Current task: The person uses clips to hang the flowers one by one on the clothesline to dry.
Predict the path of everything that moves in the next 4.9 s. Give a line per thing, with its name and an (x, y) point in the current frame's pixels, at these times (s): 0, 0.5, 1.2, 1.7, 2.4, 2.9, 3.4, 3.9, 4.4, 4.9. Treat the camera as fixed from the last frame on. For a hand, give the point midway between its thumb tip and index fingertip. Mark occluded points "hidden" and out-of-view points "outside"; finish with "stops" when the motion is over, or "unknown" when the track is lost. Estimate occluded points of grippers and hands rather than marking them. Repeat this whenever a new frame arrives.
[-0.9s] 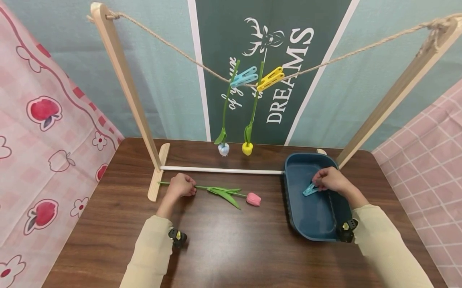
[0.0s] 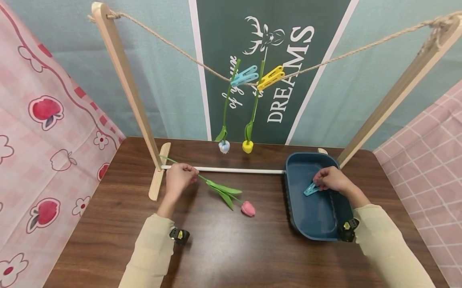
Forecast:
pink tulip with green stem: (209, 183) (208, 178) (206, 182) (205, 187) (205, 186) (205, 183) (205, 181) (205, 176) (207, 173) (210, 170)
light blue clothespin: (313, 188) (312, 188) (312, 188) (312, 187) (313, 185) (315, 183) (315, 179) (315, 171) (316, 167) (316, 166)
left hand: (200, 172) (199, 165) (196, 170) (195, 177) (196, 176) (194, 170) (196, 169) (198, 164) (201, 160) (206, 158)
right hand: (322, 183) (323, 182) (323, 184) (323, 183) (325, 181) (325, 180) (327, 174) (328, 167) (330, 164) (331, 162)

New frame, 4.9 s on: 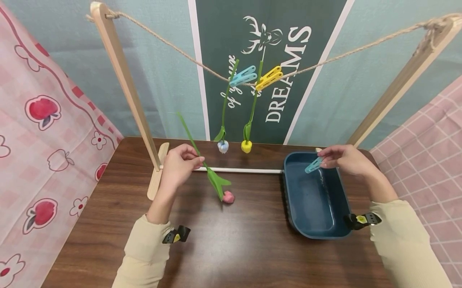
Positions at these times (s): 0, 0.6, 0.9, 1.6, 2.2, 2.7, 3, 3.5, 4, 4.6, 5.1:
pink tulip with green stem: (209, 169) (218, 162) (230, 159) (250, 148) (263, 137) (269, 130) (272, 124) stops
light blue clothespin: (314, 165) (314, 163) (313, 162) (315, 156) (313, 153) (314, 148) (313, 140) (313, 125) (311, 98) (305, 72) (302, 66)
left hand: (204, 158) (219, 155) (234, 151) (256, 142) (271, 128) (280, 118) (281, 113) stops
right hand: (328, 161) (329, 158) (328, 158) (331, 151) (329, 148) (330, 142) (330, 134) (330, 117) (328, 88) (324, 60) (321, 51)

